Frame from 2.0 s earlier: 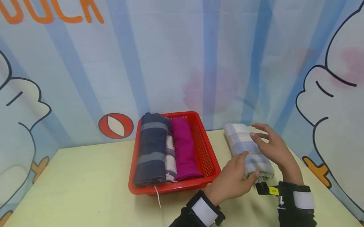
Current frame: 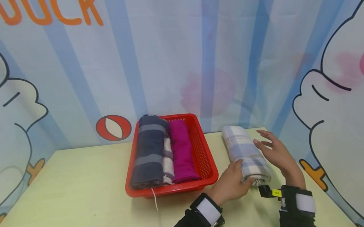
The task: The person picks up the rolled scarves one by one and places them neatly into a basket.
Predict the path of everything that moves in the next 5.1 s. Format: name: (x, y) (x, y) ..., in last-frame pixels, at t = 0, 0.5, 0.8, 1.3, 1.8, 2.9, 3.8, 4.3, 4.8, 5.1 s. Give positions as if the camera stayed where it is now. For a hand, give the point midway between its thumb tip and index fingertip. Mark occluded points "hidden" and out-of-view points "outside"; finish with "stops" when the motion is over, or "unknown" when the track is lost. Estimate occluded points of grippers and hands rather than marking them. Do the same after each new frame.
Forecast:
light blue and white plaid rolled scarf: (245, 153) (245, 153) (245, 153) (245, 153) (245, 153) (243, 152) (242, 150) (241, 148) (241, 146) (242, 144)
left hand: (241, 164) (241, 163) (241, 164) (241, 165) (240, 164) (238, 163) (239, 161) (239, 158) (239, 155) (241, 155)
right hand: (249, 133) (247, 134) (247, 137) (246, 141) (245, 146) (244, 146) (244, 143) (245, 142) stops

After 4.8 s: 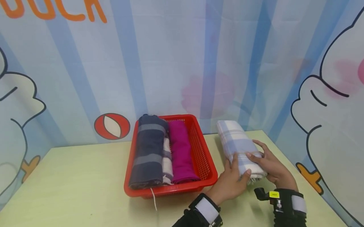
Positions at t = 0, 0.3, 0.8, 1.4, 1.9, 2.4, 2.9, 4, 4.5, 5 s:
light blue and white plaid rolled scarf: (240, 148) (241, 146) (244, 145) (245, 143) (246, 141) (245, 140) (246, 137) (244, 134) stops
left hand: (238, 157) (239, 156) (241, 154) (242, 153) (242, 152) (241, 151) (242, 151) (238, 147) stops
right hand: (244, 142) (245, 142) (249, 141) (247, 146) (248, 144) (247, 141) (248, 140) (246, 135) stops

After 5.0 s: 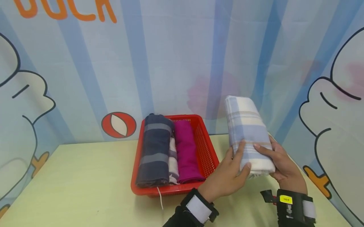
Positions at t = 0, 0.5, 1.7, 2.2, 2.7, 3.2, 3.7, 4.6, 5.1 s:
light blue and white plaid rolled scarf: (249, 135) (247, 133) (239, 132) (237, 130) (235, 128) (232, 126) (229, 125) (227, 124) (224, 124)
left hand: (242, 147) (241, 147) (233, 145) (232, 143) (230, 141) (227, 139) (224, 138) (221, 136) (219, 135)
right hand: (250, 135) (248, 134) (241, 132) (239, 131) (237, 130) (233, 130) (231, 130) (228, 130) (225, 130)

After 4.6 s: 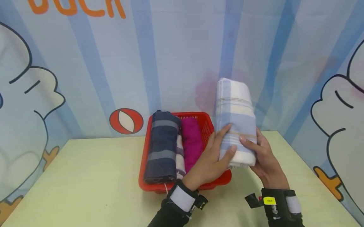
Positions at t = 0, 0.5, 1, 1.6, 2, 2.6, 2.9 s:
light blue and white plaid rolled scarf: (235, 122) (233, 122) (229, 123) (224, 125) (220, 126) (218, 128) (215, 128)
left hand: (229, 135) (227, 133) (224, 133) (221, 132) (218, 131) (215, 133) (214, 133)
right hand: (237, 128) (234, 129) (230, 129) (226, 131) (222, 133) (218, 134) (218, 134)

